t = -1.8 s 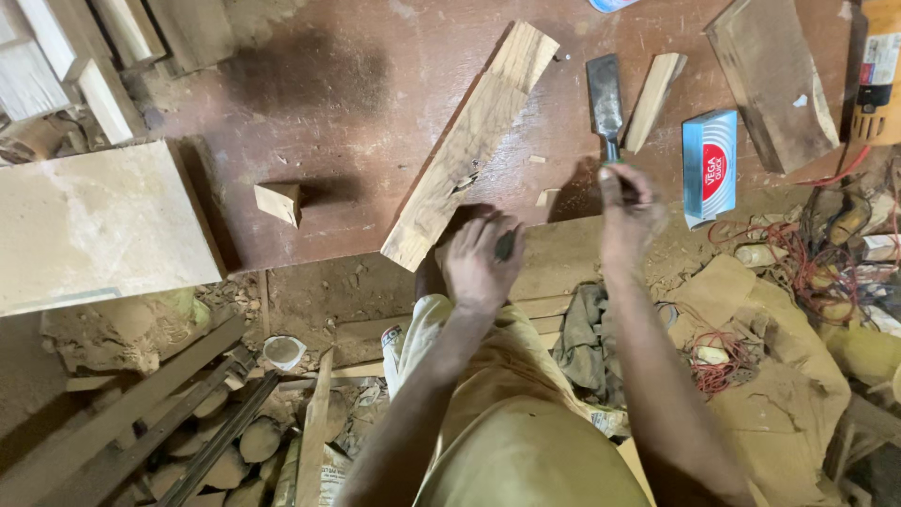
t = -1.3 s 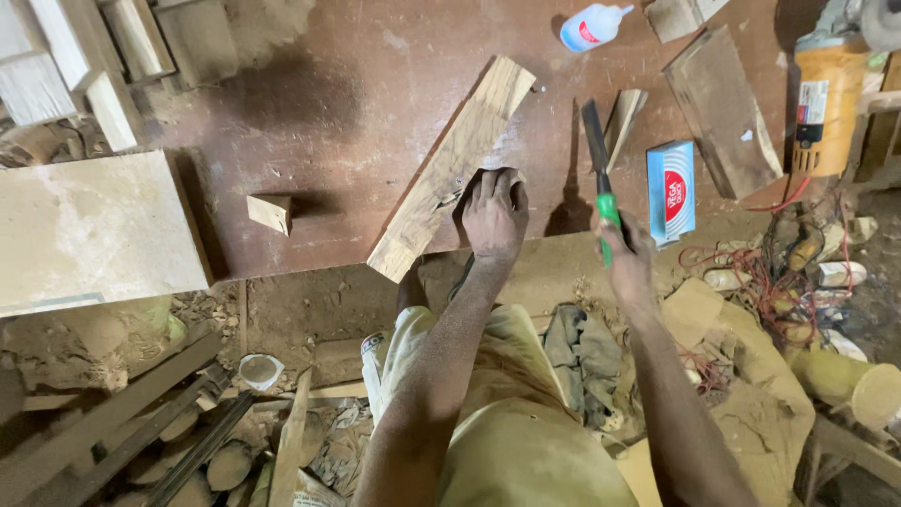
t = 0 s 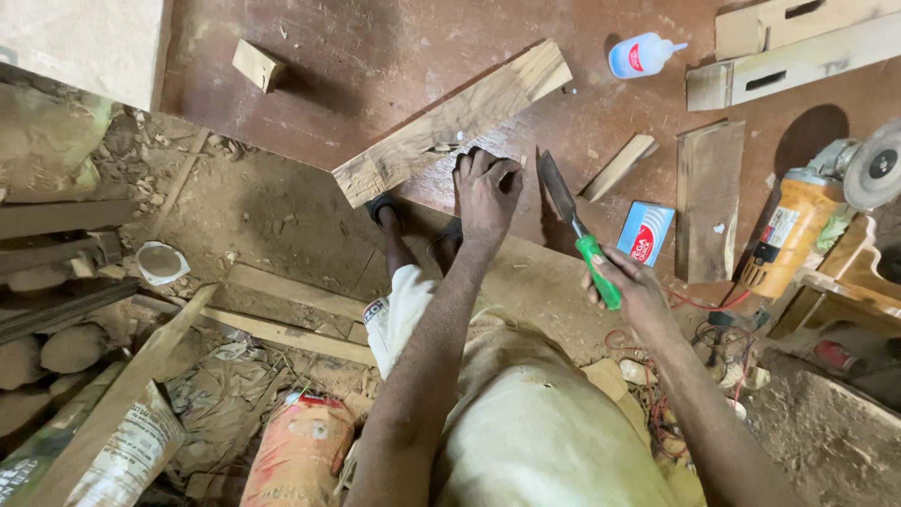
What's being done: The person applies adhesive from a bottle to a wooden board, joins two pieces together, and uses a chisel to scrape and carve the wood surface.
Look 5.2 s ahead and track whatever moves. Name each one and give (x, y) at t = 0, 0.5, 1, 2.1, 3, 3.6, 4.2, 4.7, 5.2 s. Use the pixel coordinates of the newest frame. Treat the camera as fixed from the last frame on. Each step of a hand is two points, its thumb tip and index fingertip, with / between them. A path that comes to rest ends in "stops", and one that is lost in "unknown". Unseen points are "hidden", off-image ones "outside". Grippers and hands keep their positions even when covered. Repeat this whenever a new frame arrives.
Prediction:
green-handled chisel: (579, 228) (573, 232) (573, 205) (578, 183) (593, 181) (596, 164) (608, 165) (599, 160) (592, 170)
small wood chip: (522, 163) (524, 159) (522, 155) (524, 153) (503, 151) stops
left hand: (518, 175)/(515, 166) (521, 173)/(516, 166) (520, 172)/(515, 165) (523, 168)/(518, 159) (591, 186)/(570, 139) (596, 173)/(582, 144) (641, 191)/(634, 151) (638, 180)/(627, 136) (511, 169)/(506, 157)
right hand: (597, 260)/(584, 256) (592, 260)/(578, 252) (587, 222)/(590, 207) (593, 177)/(596, 183) (574, 123)/(580, 104) (568, 91)/(566, 80) (616, 83)/(594, 90) (573, 61)/(570, 78) (609, 123)/(610, 123)

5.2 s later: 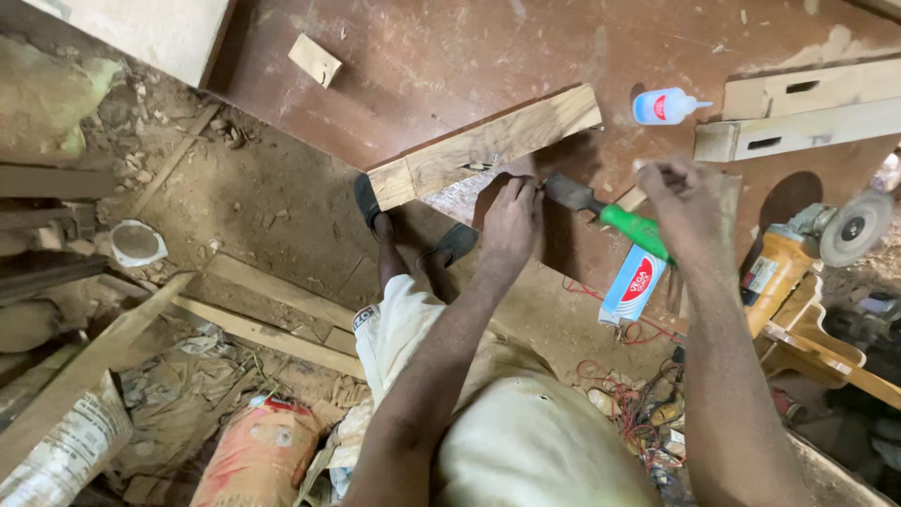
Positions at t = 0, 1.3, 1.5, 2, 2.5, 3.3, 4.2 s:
green-handled chisel: (602, 211) (573, 211) stops
small wood chip: (541, 184) (511, 245) (496, 237) (466, 172) (459, 164) (463, 161) (469, 166)
left hand: (536, 198)/(533, 186) (495, 238)/(493, 226) (482, 225)/(478, 212) (456, 171)/(413, 131) (455, 169)/(414, 120) (460, 163)/(395, 112) (467, 162)/(395, 112)
right hand: (642, 174)/(640, 173) (514, 241)/(509, 231) (500, 228)/(496, 221) (475, 179)/(473, 174) (468, 174)/(468, 172) (476, 213)/(478, 172) (483, 223)/(480, 165)

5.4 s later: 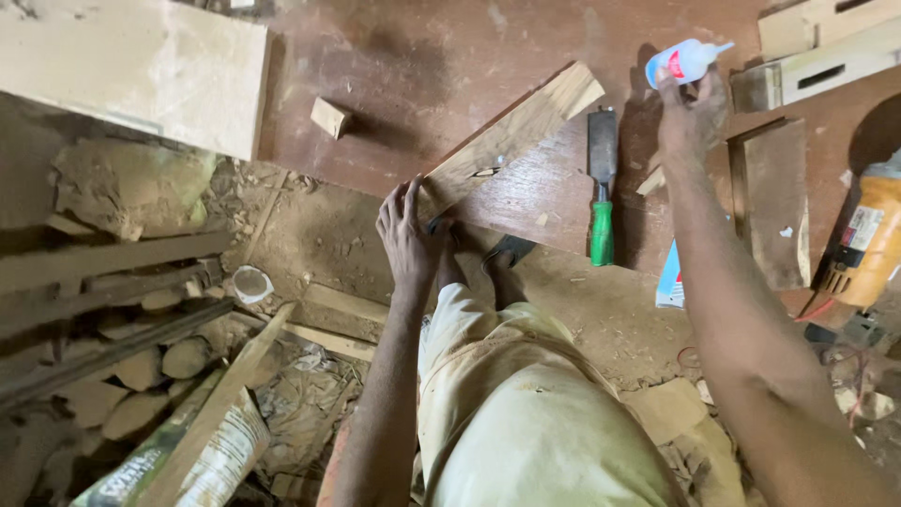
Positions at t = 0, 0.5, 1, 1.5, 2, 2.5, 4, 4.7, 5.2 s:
glue bottle with blue and red label: (683, 63) (580, 172) (553, 181) (552, 178) (548, 180) (543, 182) (563, 178) (568, 173) (549, 174)
right hand: (660, 77)/(691, 59) (572, 193)/(577, 158) (548, 200)/(549, 170) (548, 196)/(551, 166) (546, 198)/(548, 168) (538, 198)/(541, 168) (562, 193)/(564, 166) (569, 192)/(574, 161) (550, 189)/(556, 162)

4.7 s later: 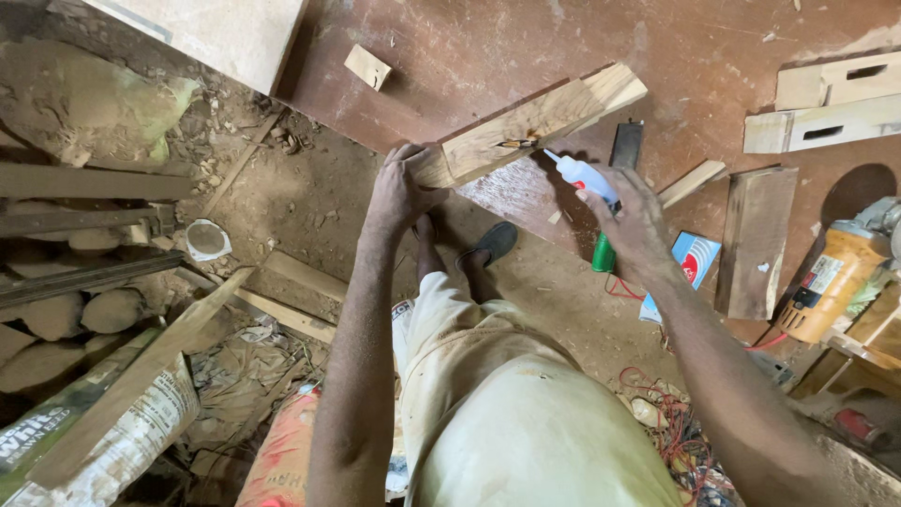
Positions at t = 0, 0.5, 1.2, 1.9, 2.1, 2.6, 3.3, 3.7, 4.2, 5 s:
wooden board with a knot hole: (527, 131) (530, 133) (531, 134) (527, 136) (526, 134) (554, 141) stops
glue bottle with blue and red label: (586, 179) (571, 175) (574, 175) (681, 112) (680, 111) (715, 124) stops
left hand: (441, 195)/(429, 151) (444, 199)/(433, 152) (445, 199)/(434, 151) (445, 183)/(438, 142) (453, 187)/(440, 133) (491, 96)/(454, 36) outside (484, 19)/outside (481, 20)/outside (478, 18)/outside
right hand: (584, 197)/(595, 168) (569, 190)/(580, 165) (577, 188)/(584, 164) (667, 119)/(704, 107) (665, 117)/(702, 108) (674, 124)/(737, 102) outside outside outside outside

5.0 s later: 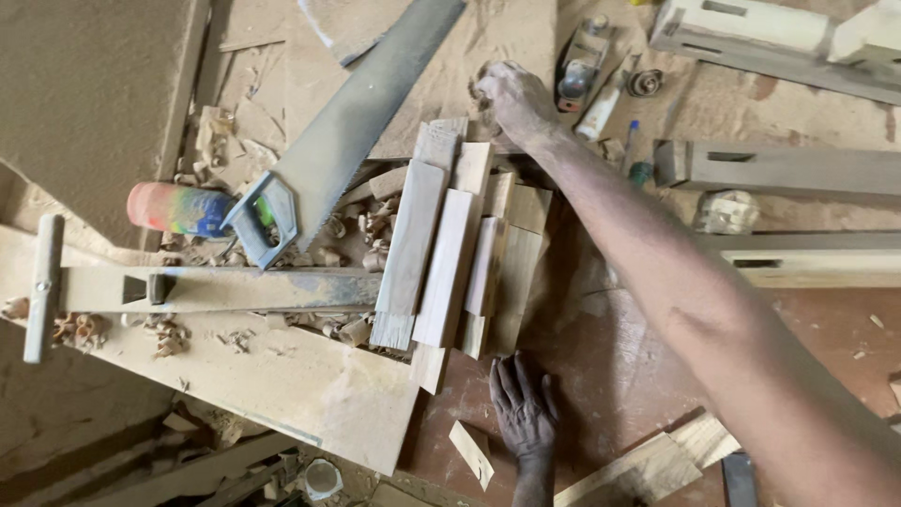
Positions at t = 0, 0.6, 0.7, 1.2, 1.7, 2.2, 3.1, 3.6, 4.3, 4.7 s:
wooden board with a knot hole: (648, 466) (648, 466) (648, 466) (648, 466) (636, 495) (650, 484) (654, 483) stops
left hand: (546, 378)/(515, 356) (549, 381)/(520, 359) (551, 382)/(523, 361) (560, 454)/(537, 411) outside outside outside outside outside outside
right hand: (494, 96)/(485, 93) (552, 89)/(548, 85) (585, 107)/(584, 100) outside outside outside outside outside outside outside

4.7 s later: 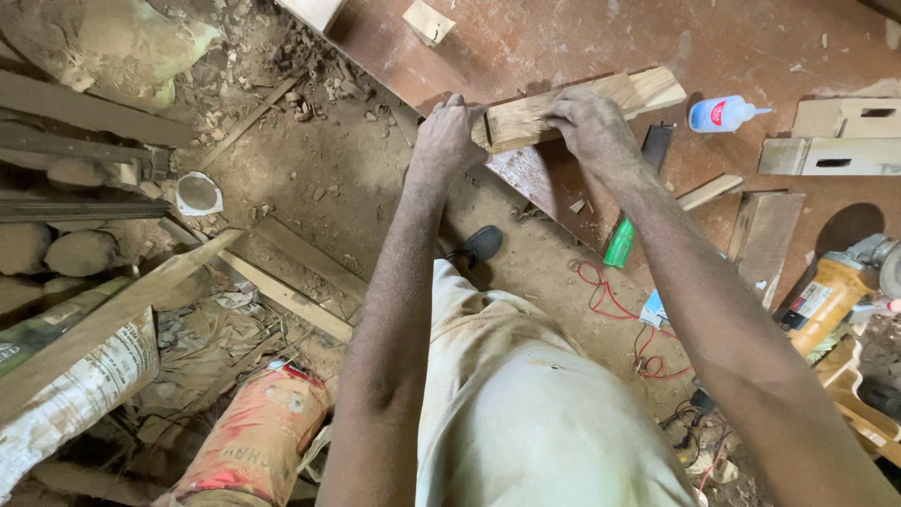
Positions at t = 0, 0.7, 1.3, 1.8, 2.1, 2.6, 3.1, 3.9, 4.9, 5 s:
wooden board with a knot hole: (574, 111) (575, 113) (574, 115) (572, 117) (569, 118) (568, 117) (569, 115) (568, 120) (563, 129) (559, 135)
right hand: (549, 124)/(548, 114) (557, 124)/(548, 114) (549, 134)/(538, 125) (585, 116)/(578, 106) (588, 119)/(576, 107) (633, 123)/(618, 108) (647, 159)/(650, 154) (696, 123)/(731, 114) (705, 215)/(722, 210) (718, 222)/(733, 225)

